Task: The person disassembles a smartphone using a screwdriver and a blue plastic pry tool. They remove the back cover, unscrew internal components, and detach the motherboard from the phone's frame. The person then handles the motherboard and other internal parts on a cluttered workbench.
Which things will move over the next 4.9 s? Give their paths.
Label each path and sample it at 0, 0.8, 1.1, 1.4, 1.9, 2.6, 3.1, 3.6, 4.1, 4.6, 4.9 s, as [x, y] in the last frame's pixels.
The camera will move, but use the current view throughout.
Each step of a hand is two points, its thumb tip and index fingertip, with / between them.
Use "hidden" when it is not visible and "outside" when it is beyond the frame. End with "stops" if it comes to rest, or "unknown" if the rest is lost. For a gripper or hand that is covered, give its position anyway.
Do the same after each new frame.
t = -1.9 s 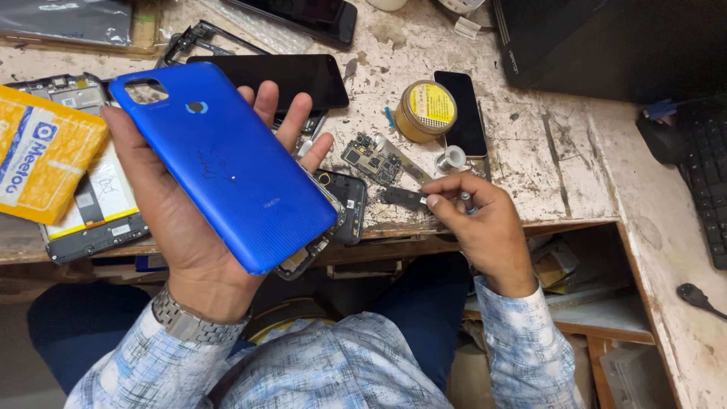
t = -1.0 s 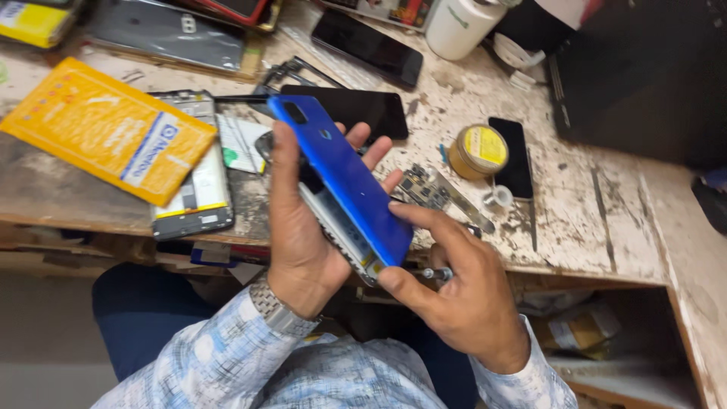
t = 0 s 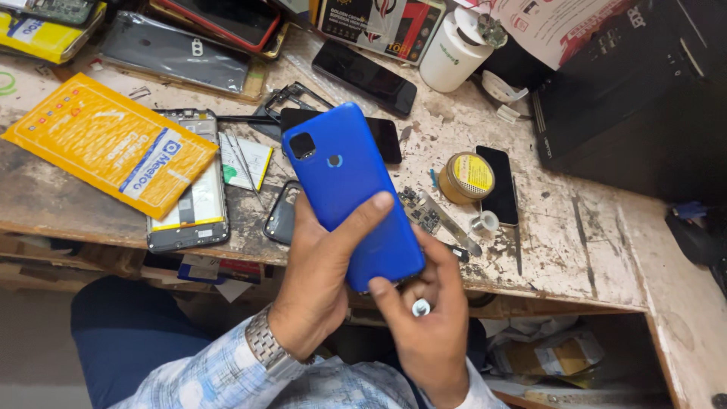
blue phone back cover: [352, 195] [323, 214] [306, 233] [331, 258] [339, 267] [475, 254] [530, 249] [547, 255] [547, 257] [543, 254] [542, 253]
opened phone body with exposed battery: [381, 289] [364, 220] [348, 228] [365, 249] [372, 263] [505, 282] [556, 282] [566, 290] [564, 292] stops
silver precision screwdriver: [421, 308] [416, 317] [480, 273] [436, 237] [437, 218] [641, 256] [629, 240] [616, 235] [605, 235] stops
left hand: [379, 201]/[354, 173] [337, 208]/[329, 163] [323, 230]/[322, 171] [355, 269]/[325, 188] [356, 274]/[345, 199] [501, 246]/[500, 227] [554, 234]/[561, 251] [575, 238]/[577, 255] [577, 236]/[580, 251] [572, 231]/[582, 254] [570, 231]/[581, 252]
right hand: [376, 282]/[414, 228] [368, 300]/[390, 246] [441, 247]/[436, 212] [396, 230]/[372, 209] [402, 211]/[393, 208] [678, 229]/[642, 213] [613, 240]/[647, 222] [603, 236]/[627, 224] [596, 235]/[615, 224] stops

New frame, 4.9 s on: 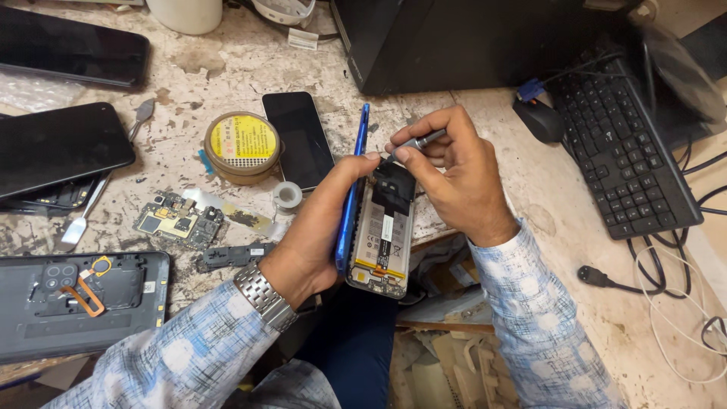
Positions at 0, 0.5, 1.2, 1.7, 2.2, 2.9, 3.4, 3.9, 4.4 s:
blue phone back cover: [352, 193] [354, 193] [352, 191] [351, 193] [352, 193] [348, 193] [359, 180] [356, 170] [360, 168]
opened phone body with exposed battery: [382, 227] [383, 225] [385, 226] [384, 227] [384, 228] [385, 218] [383, 216] [383, 203] [412, 176]
silver precision screwdriver: [413, 144] [400, 147] [398, 145] [397, 145] [409, 145] [440, 173] [429, 155] [463, 154] [454, 168]
left hand: [368, 157]/[394, 174] [371, 154]/[393, 175] [368, 156]/[394, 177] [367, 158]/[392, 176] [369, 157]/[390, 173] [363, 160]/[389, 172] [362, 144]/[391, 159] [360, 134]/[382, 141] [348, 130]/[392, 133]
right hand: [402, 151]/[415, 132] [396, 138]/[412, 135] [390, 137]/[395, 123] [391, 150]/[391, 125] [413, 153]/[414, 137] [439, 182]/[420, 159] [438, 166]/[415, 139] [442, 149]/[432, 136] [429, 166]/[432, 163]

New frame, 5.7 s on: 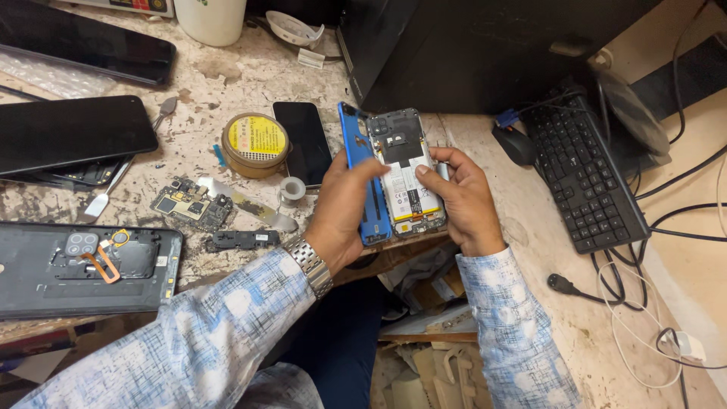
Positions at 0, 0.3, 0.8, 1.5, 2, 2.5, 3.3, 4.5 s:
opened phone body with exposed battery: [407, 172] [397, 180] [405, 178] [407, 182] [405, 182] [411, 166] [402, 193] [402, 193]
silver precision screwdriver: [443, 172] [432, 178] [437, 185] [440, 189] [437, 191] [430, 191] [408, 144] [398, 141]
left hand: [380, 162]/[387, 145] [352, 131]/[394, 142] [375, 157]/[388, 162] [363, 149]/[371, 156] [373, 158]/[384, 168] [365, 154]/[381, 157] [361, 157]/[372, 164] [361, 155]/[371, 161]
right hand: [421, 170]/[422, 154] [412, 174]/[414, 160] [419, 177]/[421, 165] [418, 181]/[424, 167] [415, 180]/[421, 168] [410, 180]/[415, 169] [389, 149]/[385, 144] [377, 161]/[379, 149]

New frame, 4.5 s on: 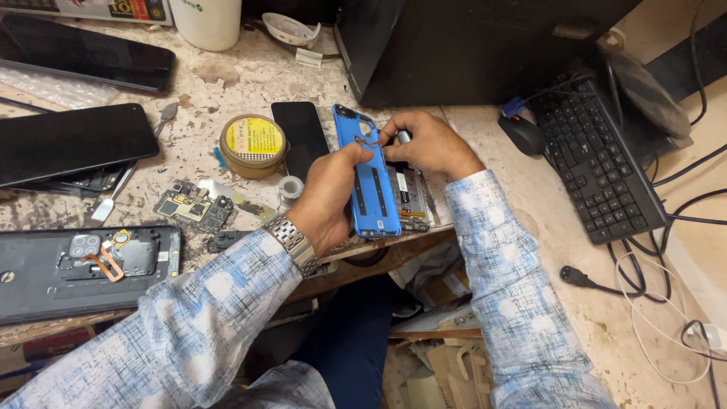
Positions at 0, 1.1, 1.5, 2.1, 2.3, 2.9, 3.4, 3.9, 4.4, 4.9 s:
blue phone back cover: [368, 173] [367, 171] [365, 170] [388, 171] [388, 166] [431, 183] [420, 180] [403, 206] [429, 194] [429, 194]
opened phone body with exposed battery: [407, 191] [407, 191] [407, 191] [423, 188] [421, 181] [548, 164] [545, 229] [528, 230] [439, 221] [374, 194]
silver precision screwdriver: [403, 136] [406, 135] [437, 169] [451, 183] [454, 185] [558, 228] [557, 284] [540, 290] [461, 290] [463, 237]
left hand: [365, 151]/[376, 157] [363, 149]/[374, 157] [359, 147]/[372, 155] [385, 149]/[396, 162] [382, 146]/[392, 155] [432, 160]/[450, 170] [426, 159]/[430, 173] [396, 187]/[393, 170] [417, 201]/[436, 200] [337, 159]/[396, 179]
right hand: [383, 157]/[384, 145] [379, 146]/[382, 141] [403, 171]/[424, 173] [412, 186]/[426, 159] [418, 183]/[428, 162] [558, 179]/[553, 166] [562, 240]/[555, 228] [539, 242]/[535, 224] [448, 231]/[445, 204] [446, 236]/[452, 210]

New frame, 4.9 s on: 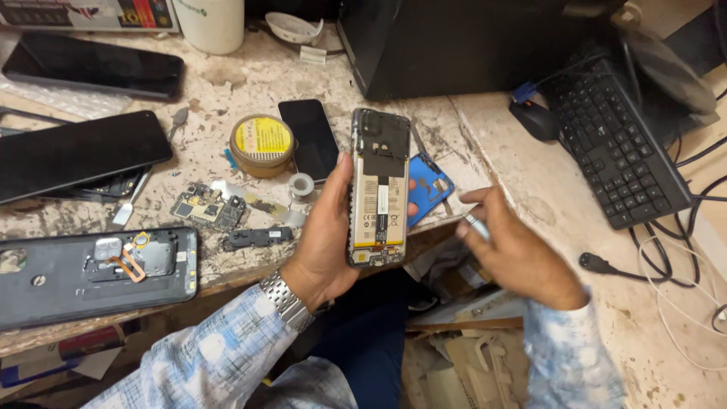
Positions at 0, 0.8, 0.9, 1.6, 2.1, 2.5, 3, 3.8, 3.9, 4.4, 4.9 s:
opened phone body with exposed battery: [379, 187] [398, 194] [397, 192] [396, 193] [398, 193] [395, 193] [394, 190] [391, 194] [391, 193] [397, 196] [400, 200]
silver precision screwdriver: [478, 226] [469, 178] [463, 180] [455, 177] [465, 174] [468, 168] [445, 180] [459, 151] [471, 151] [456, 169] [451, 172]
left hand: [343, 153]/[406, 170] [367, 131]/[418, 176] [366, 133]/[415, 176] [371, 133]/[414, 170] [370, 131]/[415, 170] [369, 130]/[416, 167] [359, 129]/[408, 169] [357, 130]/[409, 166] [357, 130]/[410, 165] [363, 134]/[418, 168] [371, 140]/[419, 175]
right hand: [460, 225]/[467, 199] [474, 187]/[477, 178] [466, 188]/[467, 179] [459, 165]/[465, 164] [461, 169]/[477, 150] [466, 164]/[476, 151] [451, 158]/[451, 157] [472, 144]/[491, 113] [481, 148]/[498, 117] [460, 170]/[474, 149] [455, 169]/[459, 143]

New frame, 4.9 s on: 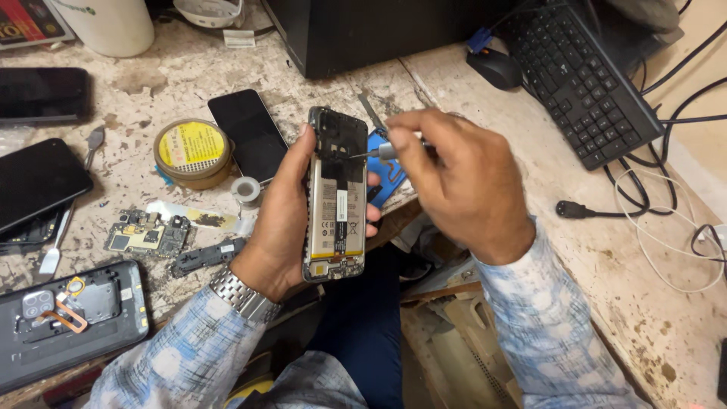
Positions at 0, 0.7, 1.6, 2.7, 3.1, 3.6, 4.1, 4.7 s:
silver precision screwdriver: [391, 151] [397, 155] [420, 171] [391, 167] [392, 158] [416, 165] [422, 180] [435, 155]
left hand: [300, 131]/[365, 159] [302, 128]/[372, 156] [312, 134]/[381, 165] [309, 139]/[379, 164] [311, 138]/[378, 163] [304, 134]/[377, 159] [304, 139]/[375, 163] [302, 139]/[382, 155]
right hand: [393, 147]/[394, 117] [390, 156]/[394, 142] [421, 177]/[426, 165] [392, 159]/[394, 140] [399, 155]/[404, 131] [420, 170]/[426, 157] [421, 187]/[423, 175] [436, 162]/[446, 148]

